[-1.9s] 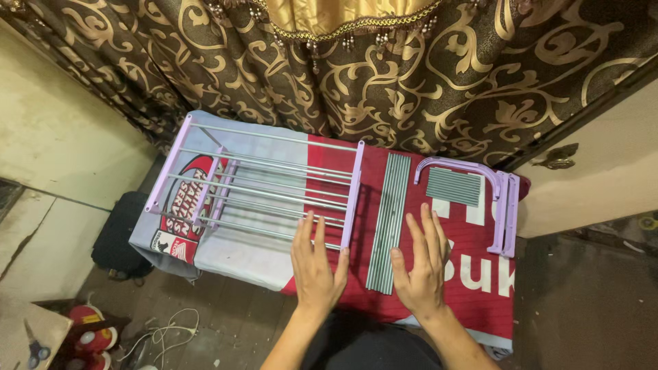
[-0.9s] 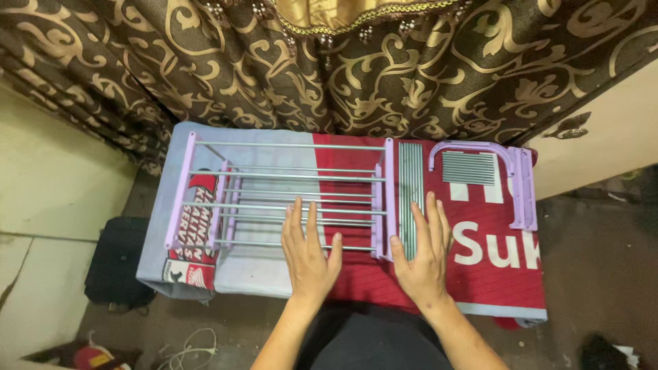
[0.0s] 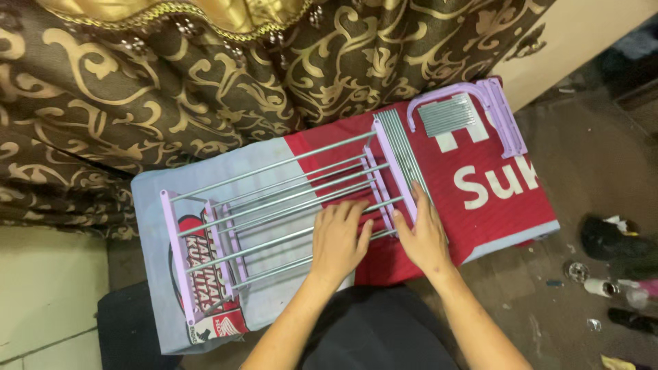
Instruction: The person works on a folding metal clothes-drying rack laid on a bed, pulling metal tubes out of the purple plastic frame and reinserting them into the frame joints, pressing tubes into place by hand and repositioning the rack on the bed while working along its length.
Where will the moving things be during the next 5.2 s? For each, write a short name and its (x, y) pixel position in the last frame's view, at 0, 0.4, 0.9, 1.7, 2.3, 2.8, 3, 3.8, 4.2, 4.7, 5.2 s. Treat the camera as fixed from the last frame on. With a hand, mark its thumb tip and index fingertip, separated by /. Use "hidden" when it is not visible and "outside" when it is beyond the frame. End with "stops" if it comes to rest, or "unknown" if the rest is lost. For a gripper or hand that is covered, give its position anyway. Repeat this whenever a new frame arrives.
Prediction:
left hand: (371, 222)/(366, 202) (366, 216)/(360, 215) (368, 213)/(360, 215) (374, 215)/(366, 214) (376, 211)/(368, 218) (386, 212)/(388, 207) (391, 211)/(386, 208) (393, 208)/(390, 209) (385, 213)/(395, 202) (395, 208)/(396, 202) (398, 204)/(402, 202)
right hand: (398, 212)/(417, 181) (405, 209)/(407, 189) stops

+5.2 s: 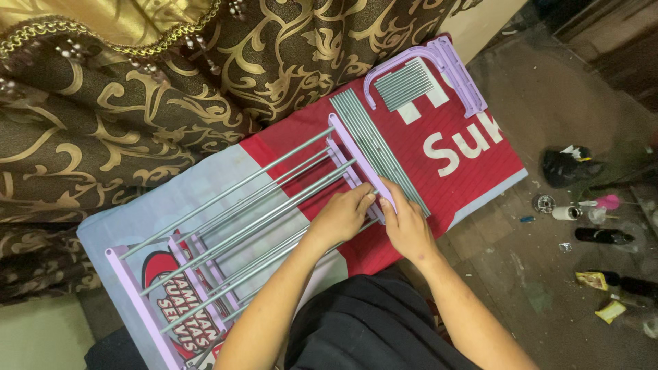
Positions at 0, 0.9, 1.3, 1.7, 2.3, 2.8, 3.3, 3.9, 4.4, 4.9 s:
left hand: (376, 195)/(379, 191) (373, 201)/(374, 190) (374, 200)/(376, 187) (375, 199)/(378, 189) (391, 189)/(378, 191) (389, 186)/(380, 198) (390, 187)/(377, 197) (381, 196)/(366, 192) (306, 242)/(292, 230) (306, 274)/(254, 263)
right hand: (384, 200)/(381, 177) (385, 200)/(382, 176) (386, 198)/(382, 174) (386, 198)/(382, 174) (392, 201)/(385, 173) (390, 203)/(386, 176) (389, 203)/(384, 178) (386, 196)/(386, 176) (384, 207)/(397, 168) (353, 255)/(355, 205)

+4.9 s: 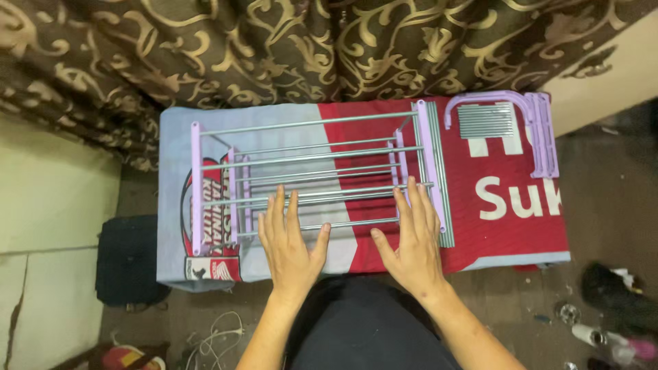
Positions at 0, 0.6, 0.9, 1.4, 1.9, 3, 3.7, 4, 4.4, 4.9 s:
long silver metal tube: (314, 195) (314, 195) (314, 195) (314, 195) (325, 195) (334, 197) stops
left hand: (327, 226)/(292, 192) (270, 249)/(216, 229) (229, 238)/(179, 222) (226, 216)/(214, 195) (237, 211)/(250, 209) (233, 217)/(245, 220) stops
right hand: (375, 229)/(399, 187) (348, 243)/(362, 197) (323, 238)/(333, 193) (272, 214)/(270, 186) (258, 204)/(278, 208) (253, 210)/(276, 215) (257, 211)/(278, 211) (253, 209)/(273, 213) (255, 211)/(277, 211) (254, 214)/(278, 209)

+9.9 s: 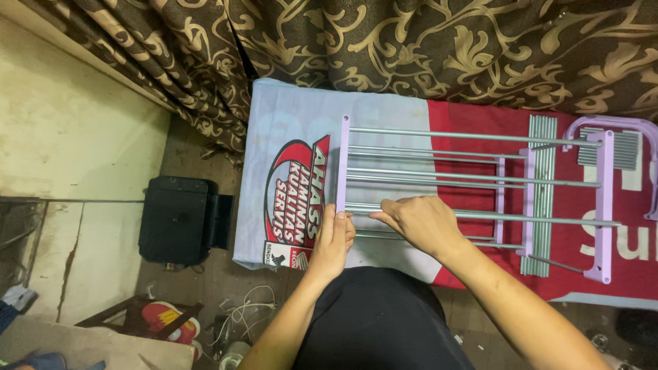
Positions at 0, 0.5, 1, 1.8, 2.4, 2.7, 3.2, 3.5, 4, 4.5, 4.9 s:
long silver metal tube: (481, 216) (484, 216) (480, 225) (486, 215) (487, 220) (483, 239) (460, 253) (418, 248) (425, 230) (428, 200) (437, 191)
left hand: (341, 213)/(350, 215) (342, 213)/(351, 215) (342, 213)/(351, 215) (342, 213)/(351, 215) (342, 213)/(351, 216) (342, 213)/(351, 215) (342, 212)/(328, 195) (365, 213)/(357, 181) (432, 182)/(429, 166) (455, 60)/(463, 31) (475, 124)/(477, 95)
right hand: (372, 216)/(395, 215) (374, 214)/(391, 218) (374, 214)/(389, 224) (375, 216)/(394, 217) (375, 216)/(395, 219) (376, 217)/(387, 224) (379, 218)/(389, 231) (387, 213)/(388, 227) (425, 212)/(411, 229) (419, 242)/(396, 232) (411, 252)/(395, 235)

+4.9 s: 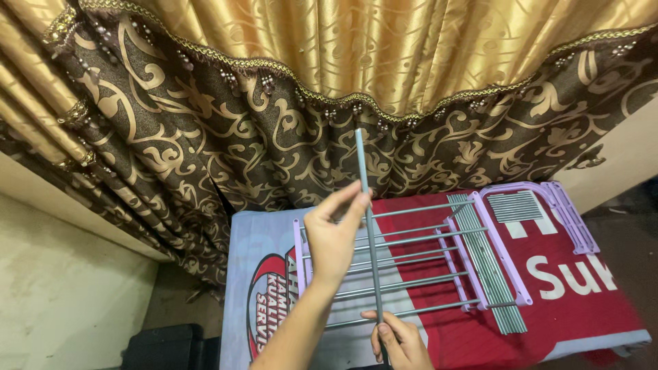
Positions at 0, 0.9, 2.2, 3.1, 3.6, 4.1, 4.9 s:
long silver metal tube: (373, 257) (387, 224) (527, 261) (499, 252) stops
left hand: (364, 199)/(362, 184) (392, 260)/(393, 244) (563, 322)/(550, 295) (502, 297)/(491, 274) (493, 292)/(470, 265) (493, 290)/(470, 266) (497, 294)/(475, 268)
right hand: (381, 325)/(365, 314) (395, 336)/(390, 317) (548, 355)/(549, 332) (520, 289)/(520, 274) (511, 281)/(508, 268) (506, 285)/(501, 266) (510, 307)/(505, 275)

